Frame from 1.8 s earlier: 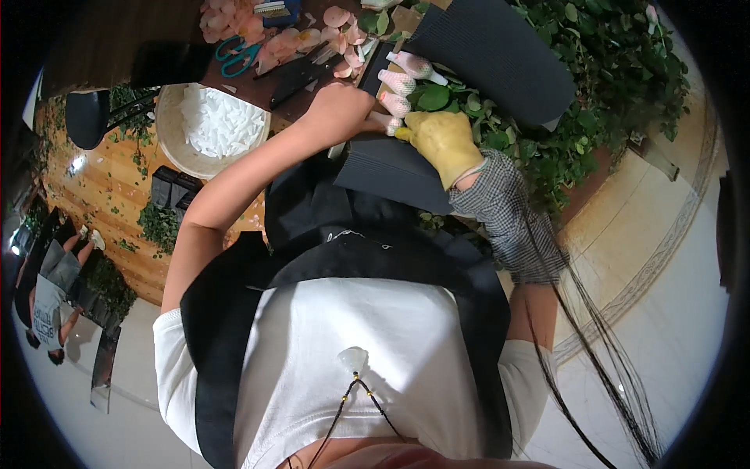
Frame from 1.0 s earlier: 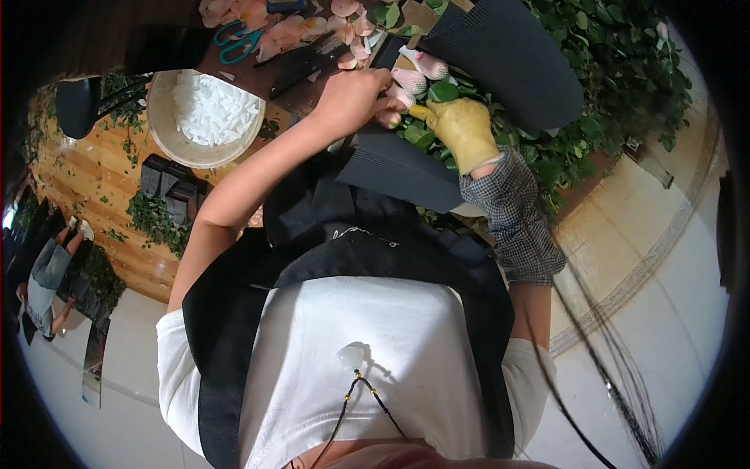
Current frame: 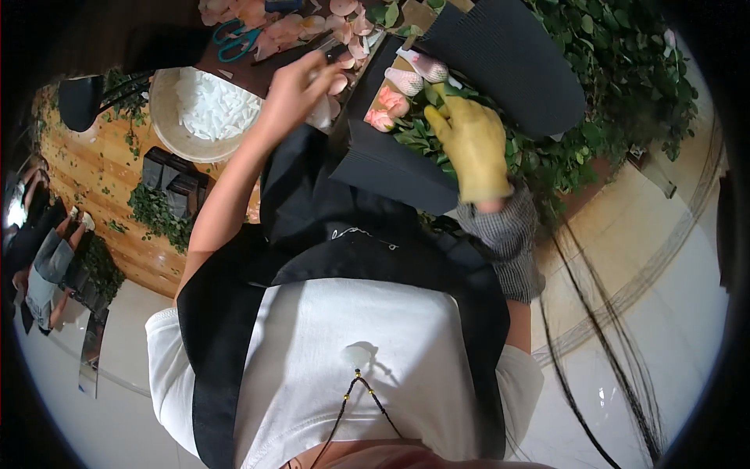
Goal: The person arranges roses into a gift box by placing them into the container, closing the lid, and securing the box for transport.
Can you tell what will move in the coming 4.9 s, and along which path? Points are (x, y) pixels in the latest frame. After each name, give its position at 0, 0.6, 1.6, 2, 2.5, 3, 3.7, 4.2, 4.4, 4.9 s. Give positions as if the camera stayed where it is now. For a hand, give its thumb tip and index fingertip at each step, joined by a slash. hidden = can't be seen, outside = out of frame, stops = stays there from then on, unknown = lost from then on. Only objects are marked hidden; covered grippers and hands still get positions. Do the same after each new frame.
white mesh bud sleeve: (320, 113) (341, 117) hidden hidden hidden hidden hidden hidden hidden hidden
white mesh bud sleeve: (404, 80) (383, 75) (279, 82) hidden hidden hidden hidden hidden hidden hidden
white mesh bud sleeve: (427, 67) (427, 67) (309, 35) (359, 122) hidden hidden hidden hidden hidden hidden
white mesh bud sleeve: hidden hidden (440, 76) (440, 72) (472, 102) (257, 15) hidden hidden hidden hidden
pink rose: (394, 102) (394, 102) (394, 102) (394, 102) (394, 102) (394, 102) (402, 105) (411, 105) stops
pink rose: hidden hidden (440, 76) (440, 72) (474, 101) (451, 102) (428, 69) stops
left hand: (341, 74)/(326, 72) (346, 62)/(345, 66) (287, 40)/(285, 41) (407, 83)/(411, 72) (455, 113)/(462, 99) (256, 51)/(245, 54) (343, 82)/(340, 88) (385, 113)/(386, 105) (388, 107)/(388, 99) (391, 113)/(391, 107)
right hand: (423, 113)/(436, 102) (436, 104)/(441, 106) (442, 97)/(457, 109) (450, 96)/(470, 96) (456, 122)/(467, 120) (468, 134)/(476, 130) (417, 116)/(430, 116) (415, 121)/(421, 112) (412, 120)/(420, 110) (415, 121)/(421, 118)

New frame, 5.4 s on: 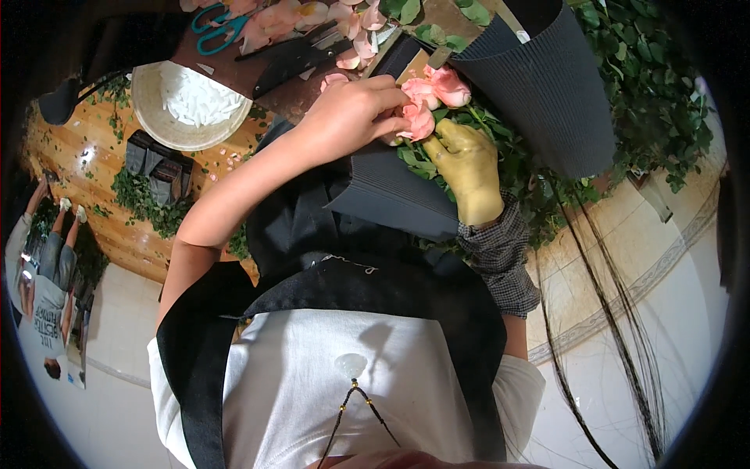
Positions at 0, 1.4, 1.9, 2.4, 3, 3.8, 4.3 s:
pink rose: (418, 121) (413, 123) (415, 125) (404, 115) (406, 120) (409, 128) (409, 128)
pink rose petal: hidden (393, 112) (408, 104) (303, 66) stops
left hand: (400, 129)/(402, 106) (394, 112)/(399, 98) (380, 88)/(392, 80) (371, 106)/(367, 100) (396, 138)/(408, 121) (391, 110)/(393, 92) (415, 89)/(415, 54)
right hand: (422, 136)/(442, 139) (423, 141)/(438, 141) (425, 143)/(440, 145) (421, 124)/(432, 132) (421, 129)/(429, 135) (426, 112)/(456, 126) (458, 118)/(471, 93)

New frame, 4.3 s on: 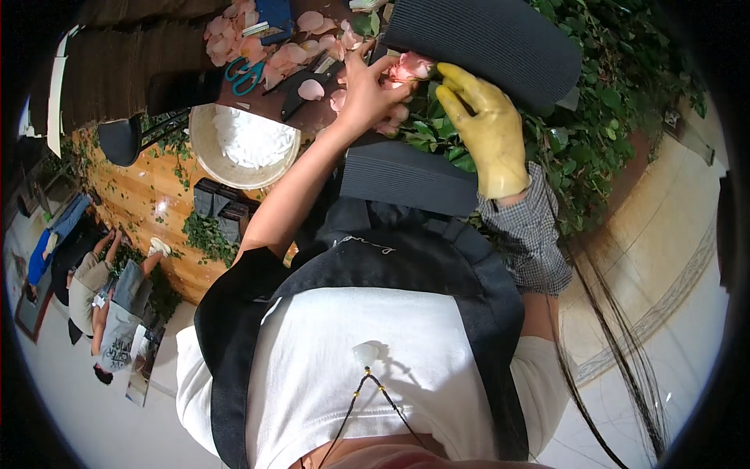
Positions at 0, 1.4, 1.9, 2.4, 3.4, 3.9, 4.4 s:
black corrugated wrapping sheet: (483, 49) (483, 49) (483, 49) (491, 29) (410, 134) (405, 134) (400, 168)
left hand: (410, 87)/(400, 59) (371, 70)/(379, 65) (382, 97)/(383, 88) (419, 127)/(407, 106) unknown
right hand: (436, 92)/(441, 70) (411, 105)/(424, 70) (414, 106)/(418, 71) (555, 65)/(574, 50) (432, 115)/(427, 73) (427, 117)/(424, 73) (421, 111)/(418, 78)

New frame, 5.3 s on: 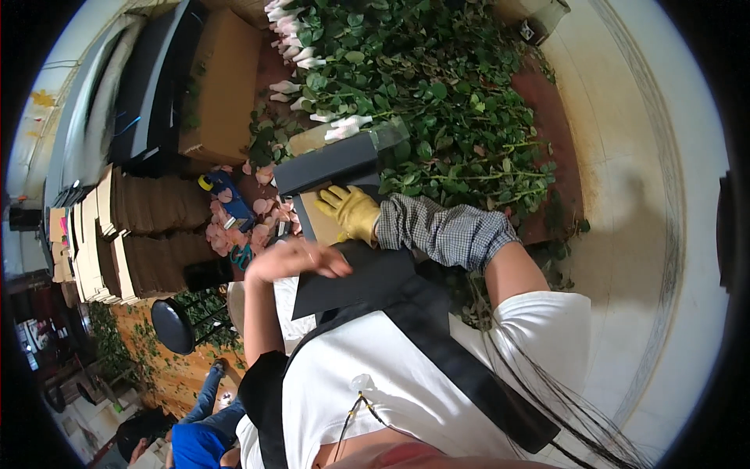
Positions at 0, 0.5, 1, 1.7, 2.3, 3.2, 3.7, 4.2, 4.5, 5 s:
black corrugated wrapping sheet: (352, 258) (340, 239) (360, 217) (361, 212) (352, 210) (351, 231) (354, 218) (346, 224) (339, 225) (349, 230)
leafy rose with mesh sleeve: hidden hidden (402, 62) (407, 218) (395, 230) (381, 219) (386, 225) (379, 231) (374, 236) (381, 246)
leafy rose with mesh sleeve: hidden hidden hidden hidden (425, 2) (379, 191) (391, 208) (380, 211) (374, 219) (380, 228)
left hand: (330, 252)/(340, 250) (331, 240)/(323, 247) (332, 247)/(321, 236) (333, 247)/(336, 237) (331, 251)/(329, 239) (340, 237)/(336, 229) (335, 240)/(334, 220) (316, 242)/(323, 223) (311, 253)/(326, 228) (321, 256)/(328, 234)
right hand: (340, 239)/(318, 201) (326, 228)/(313, 209) (388, 73)/(389, 62) (429, 219)/(421, 210) (421, 23)/(425, 11) (414, 191)/(395, 186) (416, 217)/(410, 214) (402, 127)/(391, 106) (371, 36)/(372, 22) (382, 85)/(383, 78)

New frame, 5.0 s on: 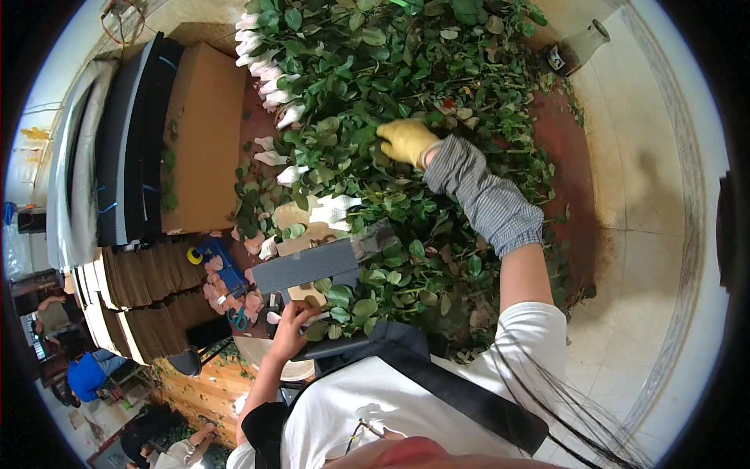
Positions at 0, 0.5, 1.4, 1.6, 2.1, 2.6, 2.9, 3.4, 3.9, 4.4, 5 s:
black corrugated wrapping sheet: (337, 311) (335, 310) (335, 298) (339, 292) (338, 295) (334, 309) (334, 306) stops
leafy rose with mesh sleeve: (369, 326) (368, 324) (372, 311) (376, 308) (372, 310) (366, 322) (366, 319) stops
leafy rose with mesh sleeve: (369, 307) (367, 307) (374, 295) (376, 288) (373, 291) (366, 305) (365, 302) stops
leafy rose stem without bloom: hidden (387, 103) (346, 216) (479, 180) hidden hidden hidden hidden hidden hidden hidden
bunch of sleeved roses: hidden hidden hidden hidden hidden (362, 87) (361, 72) (376, 109) (364, 154) hidden hidden
bunch of sleeved roses: hidden hidden hidden hidden hidden hidden hidden hidden (360, 68) (380, 44) (364, 162)
left hand: (310, 332)/(317, 312) (307, 333)/(315, 314) (309, 320)/(319, 302) (314, 317)/(322, 300) (319, 327)/(319, 303) stops
right hand: (381, 143)/(383, 131) (388, 117)/(381, 98) (373, 190)/(368, 187) (518, 205)/(514, 194) (505, 222)/(510, 193) (378, 89)/(368, 78) (381, 76)/(379, 77) (385, 98)/(383, 93) (345, 114)/(340, 80) (396, 50)/(387, 28) (398, 125)/(397, 98)

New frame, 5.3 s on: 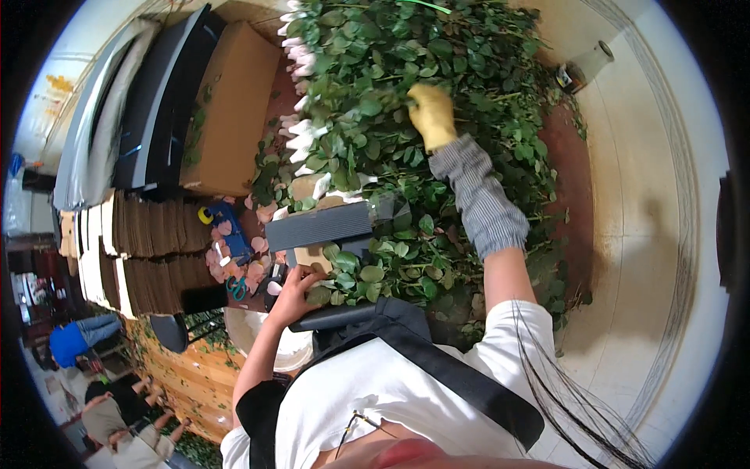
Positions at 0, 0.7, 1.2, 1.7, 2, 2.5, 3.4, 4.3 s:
leafy rose stem: (398, 100) (615, 302) hidden hidden hidden hidden hidden hidden
leafy rose with mesh sleeve: hidden hidden (392, 106) (359, 161) (513, 99) (389, 242) (378, 253) (385, 255)
leafy rose with mesh sleeve: hidden hidden hidden hidden hidden hidden (403, 110) (640, 312)
left hand: (318, 303)/(324, 276) (326, 300)/(330, 274) (321, 303)/(327, 277) (319, 302)/(322, 277) (326, 295)/(329, 269) (332, 290)/(330, 267) (316, 288)/(316, 273) (322, 283)/(318, 257)
right hand: (415, 102)/(416, 94) (606, 302)/(619, 297) (417, 119)/(393, 100) (391, 142)/(379, 122) (537, 116)/(527, 93) (413, 247)/(396, 239) (402, 124)/(399, 112) (646, 312)/(645, 314)

